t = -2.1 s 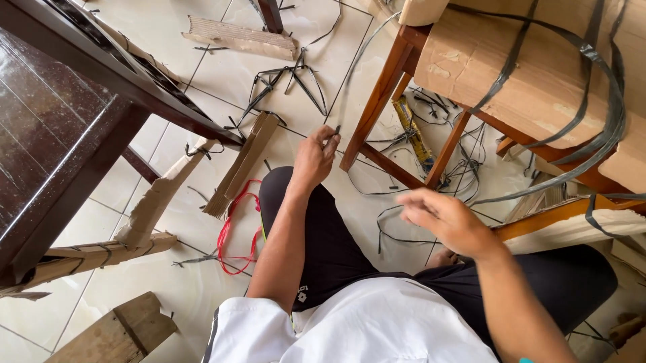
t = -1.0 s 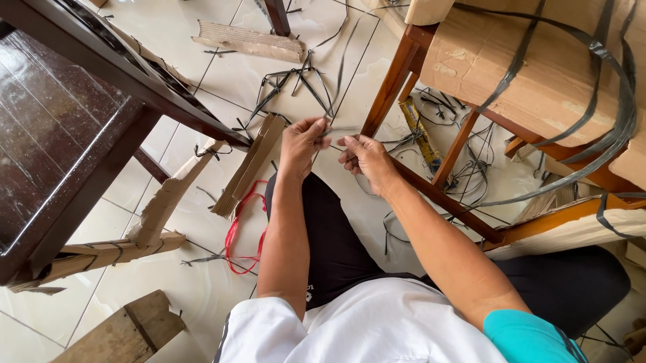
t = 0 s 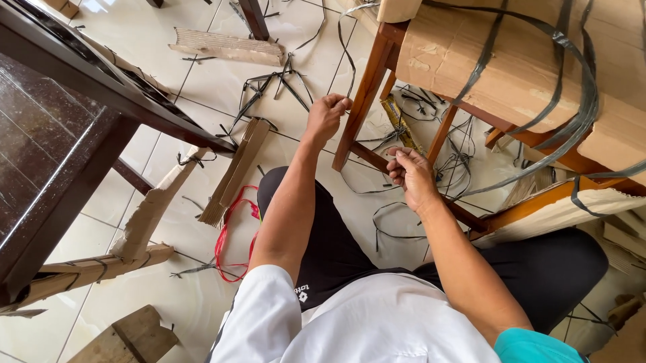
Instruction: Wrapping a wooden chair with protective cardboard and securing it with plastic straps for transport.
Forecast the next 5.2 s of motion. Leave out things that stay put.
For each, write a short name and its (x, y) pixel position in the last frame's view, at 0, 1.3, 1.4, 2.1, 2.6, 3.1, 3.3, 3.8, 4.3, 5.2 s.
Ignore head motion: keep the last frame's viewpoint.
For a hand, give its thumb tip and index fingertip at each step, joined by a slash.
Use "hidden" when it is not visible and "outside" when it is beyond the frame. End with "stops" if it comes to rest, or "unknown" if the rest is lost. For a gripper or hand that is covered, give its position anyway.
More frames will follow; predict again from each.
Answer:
long black plastic strap: (351, 76) (349, 74) (350, 74) (450, 195) (526, 154) (521, 134) (508, 136) (499, 118) (515, 114) outside
left hand: (348, 101)/(352, 101) (353, 98)/(361, 105) (353, 97)/(362, 104) (447, 169)/(445, 178) (501, 160)/(502, 163) (534, 164)/(530, 168) (548, 171)/(537, 180) (544, 174)/(531, 173) (572, 151)/(548, 174) outside
right hand: (397, 153)/(391, 151) (392, 132)/(395, 122) (379, 135)/(379, 133) (445, 200)/(435, 206) (547, 233)/(530, 229) (619, 215)/(616, 210) (605, 207)/(608, 194) (593, 202)/(576, 201) (626, 203)/(615, 215) outside

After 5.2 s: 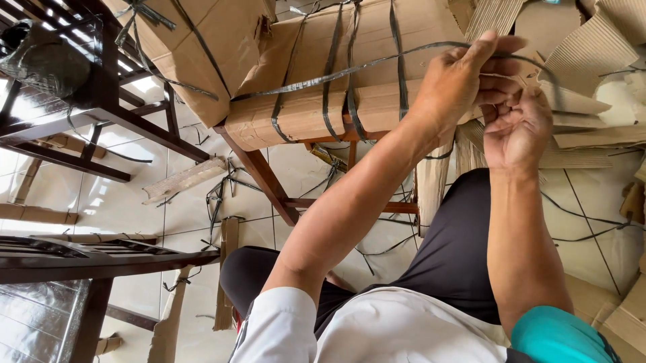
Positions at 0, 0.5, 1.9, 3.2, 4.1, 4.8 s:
cardboard-wrapped wooden chair: (343, 86) (343, 86) (343, 86) (328, 123) (305, 133) (305, 133)
long black plastic strap: (414, 52) (371, 49) (369, 69) (330, 164) (330, 171) (331, 171)
left hand: (493, 30)/(525, 45) (478, 39)/(474, 77) (269, 113)/(251, 136) (243, 166)/(248, 170) (254, 152)/(226, 141) (249, 143)/(229, 145)
right hand: (524, 86)/(507, 88) (522, 62)/(517, 61) (501, 85)/(502, 107) (412, 176)/(419, 189) (403, 182)/(401, 192) (407, 180)/(399, 191)

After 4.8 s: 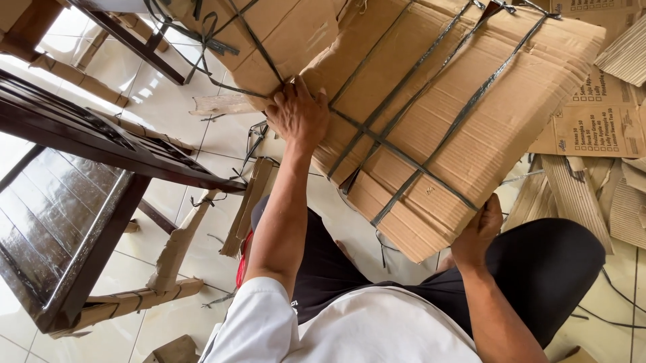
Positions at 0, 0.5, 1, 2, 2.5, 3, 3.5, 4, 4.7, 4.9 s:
long black plastic strap: (399, 153) (405, 148) (387, 137) (398, 135) (399, 137) (389, 140) (385, 146) (383, 148) (377, 141) (373, 139)
left hand: (323, 91)/(300, 85) (337, 103)/(315, 76) (468, 208)/(483, 191) (503, 176)/(501, 181) (501, 187)/(501, 188) (496, 183)/(495, 179) (493, 184)/(490, 176) (485, 180)/(493, 176) (495, 206)/(464, 196) (467, 191)/(460, 191)
right hand: (480, 195)/(465, 203) (497, 193)/(489, 212) (521, 194)/(511, 206) (540, 200)/(522, 203) (515, 180)/(520, 176) (490, 201)/(492, 195) (491, 190)/(494, 192) (496, 191)/(497, 195) (492, 191)/(486, 195) (490, 197)/(481, 194)

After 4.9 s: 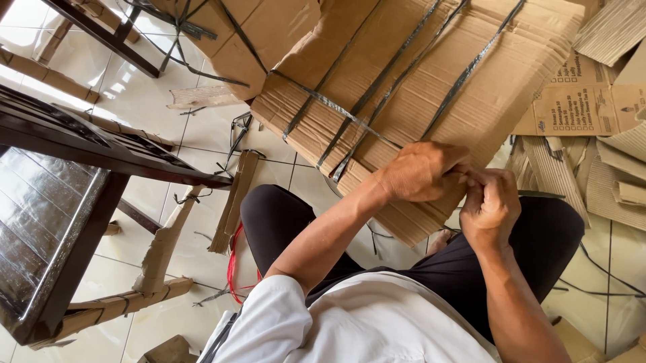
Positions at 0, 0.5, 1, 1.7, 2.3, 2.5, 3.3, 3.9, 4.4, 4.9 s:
long black plastic strap: (363, 125) (367, 116) (378, 120) (383, 127) (390, 126) (388, 131) stops
left hand: (460, 174)/(452, 174) (474, 175)/(476, 168) (482, 172)/(486, 175) (480, 163)/(467, 175) (494, 168)/(482, 182) (499, 177)/(490, 185) (483, 175)/(481, 180) (490, 180)/(476, 183) (487, 181)/(490, 171) (479, 175)/(495, 145)
right hand: (482, 179)/(472, 177) (479, 180)/(475, 185) (478, 182)/(478, 182) (538, 187)/(515, 200) (484, 192)/(463, 198) (516, 187)/(490, 199) (558, 197)/(543, 210) (537, 190)/(528, 174) (493, 190)/(483, 198) (480, 184)/(488, 181)

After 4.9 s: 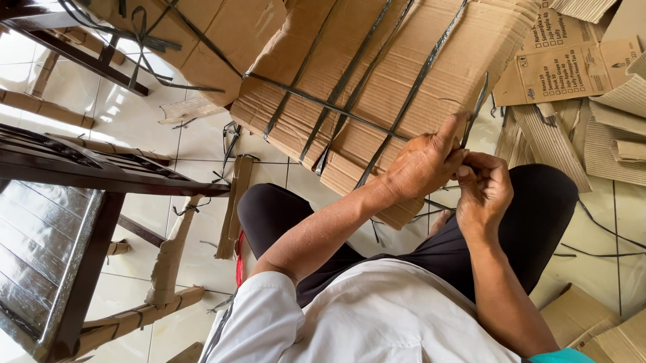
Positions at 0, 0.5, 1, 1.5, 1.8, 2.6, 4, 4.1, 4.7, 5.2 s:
left hand: (458, 153)/(469, 121) (463, 153)/(470, 119) (459, 163)/(473, 118) (453, 166)/(473, 117) (452, 165)/(474, 117) (451, 167)/(475, 118) (458, 163)/(447, 164) (457, 162)/(448, 162) (434, 155)/(430, 155) (455, 150)/(449, 154)
right hand: (460, 162)/(468, 158) (457, 156)/(468, 160) (466, 153)/(476, 159) (463, 154)/(466, 157) (453, 154)/(458, 155) (456, 158)/(458, 160) (461, 162)/(456, 162) (461, 164)/(460, 162) (465, 157)/(459, 175) (482, 151)/(471, 165)

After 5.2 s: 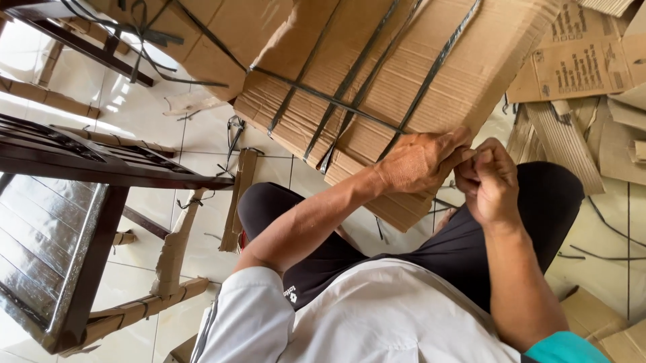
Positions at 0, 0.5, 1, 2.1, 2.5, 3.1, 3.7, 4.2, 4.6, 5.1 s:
cardboard-wrapped wooden chair: (384, 76) (384, 76) (385, 70) (377, 69) (378, 70) (375, 63) (377, 44) (367, 35) (372, 31) (344, 39)
long black plastic strap: (368, 117) (354, 112) stops
left hand: (464, 152)/(457, 156) (366, 176)/(380, 141) (320, 140)/(317, 133) (303, 130)/(291, 124) (301, 134)/(281, 140) (324, 180)/(331, 166) (290, 139)/(308, 141) (249, 79)/(252, 89) (247, 100)/(243, 92) (216, 76)/(205, 70)
right hand: (492, 153)/(480, 167) (498, 145)/(497, 148) (476, 75)/(476, 76) (458, 82)/(481, 72) (457, 78)/(482, 71) outside (541, 1)/(538, 30) (524, 64)/(513, 69) (527, 67)/(515, 73) (476, 67)/(474, 74)

